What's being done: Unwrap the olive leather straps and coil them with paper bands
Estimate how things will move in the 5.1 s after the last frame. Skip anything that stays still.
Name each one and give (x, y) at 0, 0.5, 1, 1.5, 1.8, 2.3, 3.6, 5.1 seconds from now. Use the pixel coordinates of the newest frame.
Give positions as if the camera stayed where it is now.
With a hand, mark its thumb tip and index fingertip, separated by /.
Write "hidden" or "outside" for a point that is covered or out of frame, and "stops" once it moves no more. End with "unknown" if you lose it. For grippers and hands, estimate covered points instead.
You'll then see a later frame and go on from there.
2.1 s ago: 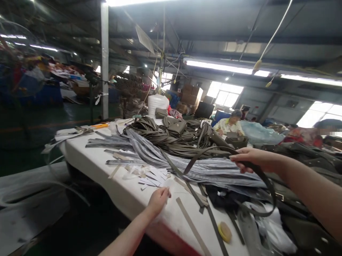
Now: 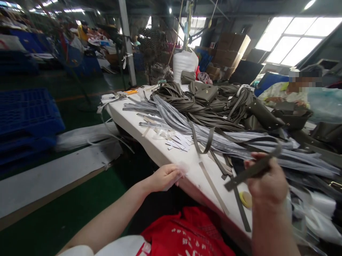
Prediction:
olive leather strap: (255, 168) (228, 164) (220, 167) (223, 166) (221, 168) (221, 172) (215, 172) (203, 164)
clear plastic sleeve: (183, 169) (187, 185) (191, 191) (191, 191) (192, 188) (192, 191) (196, 201) (185, 179)
left hand: (182, 171)/(184, 179) (183, 191)/(193, 194) (189, 193)/(197, 201) (189, 194)/(195, 203) (191, 191)/(196, 198) (192, 195)/(201, 196) (194, 202)/(191, 213) (186, 187)/(187, 194)
right hand: (265, 154)/(257, 157) (236, 161)/(232, 157) (226, 164)/(223, 160) (226, 166)/(223, 162) (222, 168)/(218, 165) (225, 171)/(221, 167) (213, 177)/(209, 174) (211, 169)/(201, 171)

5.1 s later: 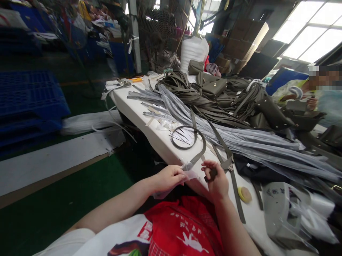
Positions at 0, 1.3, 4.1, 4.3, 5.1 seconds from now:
olive leather strap: (206, 158) (205, 166) (214, 167) (219, 162) (207, 158)
left hand: (187, 178)/(187, 185) (191, 174)/(190, 185) (188, 170)/(181, 180) (188, 169)/(183, 179) (192, 167)/(184, 176)
right hand: (213, 163)/(204, 164) (204, 169)/(191, 163) (236, 151)/(223, 151) (210, 156)/(199, 158) (205, 151)/(198, 157)

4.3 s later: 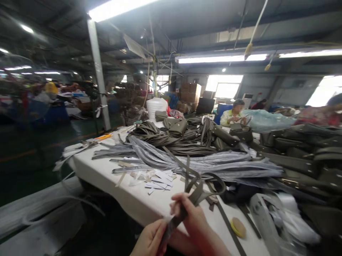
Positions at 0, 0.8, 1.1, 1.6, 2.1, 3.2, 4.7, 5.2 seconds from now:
olive leather strap: (191, 199) (184, 200) (191, 200) (185, 201) (187, 199) (193, 195) (230, 161) (240, 161)
clear plastic sleeve: (168, 230) (171, 227) (162, 236) (172, 226) (167, 230) (177, 218) (202, 190) (190, 221)
left hand: (165, 224)/(165, 243) (169, 219)/(166, 237) (163, 226)/(163, 244) (171, 215)/(171, 234) (167, 218)/(168, 237) (176, 210)/(176, 229) (206, 172)/(205, 188) (223, 153)/(219, 169)
right hand: (180, 197)/(171, 204) (177, 193)/(173, 203) (205, 174)/(202, 171) (187, 188)/(185, 186) (198, 175)/(193, 175) (185, 192)/(179, 194) (233, 134)/(225, 138) (236, 130)/(228, 127)

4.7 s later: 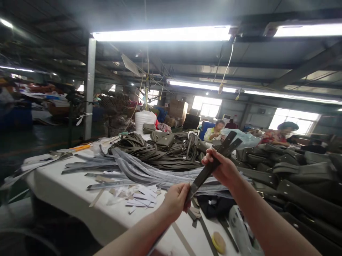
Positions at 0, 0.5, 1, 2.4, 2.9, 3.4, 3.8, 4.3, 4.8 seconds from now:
olive leather strap: hidden hidden hidden (161, 190) (174, 172) stops
clear plastic sleeve: (188, 196) hidden hidden (161, 190) (174, 172) stops
left hand: (192, 182)/(190, 199) (205, 164)/(203, 180) (207, 161)/(204, 175) (109, 144)/(114, 148) (136, 164)/(127, 160) (162, 210)/(157, 199) (163, 211)/(158, 202) (182, 223)/(179, 216) (164, 212)/(164, 207)
right hand: (213, 150)/(207, 153) (214, 147)/(209, 145) (214, 147)/(209, 152) unknown

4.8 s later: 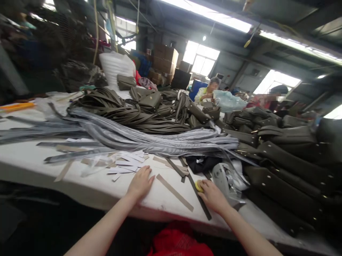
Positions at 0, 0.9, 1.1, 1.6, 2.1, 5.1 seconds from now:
olive leather strap: (155, 144) (155, 144) (155, 144) (155, 144) (155, 144) outside
clear plastic sleeve: (155, 144) (155, 144) (155, 144) (155, 144) (155, 144) (83, 231)
left hand: (152, 176)/(151, 171) (152, 175)/(151, 170) (152, 175)/(151, 170) (152, 175)/(151, 171) (152, 175)/(150, 170) (99, 227)/(114, 232)
right hand: (201, 193)/(198, 184) (233, 165)/(237, 164) (232, 163)/(236, 163) (235, 163)/(237, 164) (237, 166)/(239, 165) (119, 222)/(115, 224)

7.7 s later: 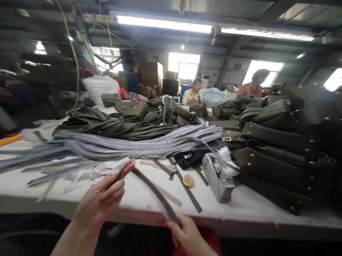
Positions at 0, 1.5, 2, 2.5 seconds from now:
olive leather strap: (152, 188) (158, 233) (146, 226) outside
clear plastic sleeve: (152, 188) (158, 233) (146, 226) outside
right hand: (169, 219)/(168, 225) (170, 231)/(163, 213) (161, 235)/(157, 231) unknown

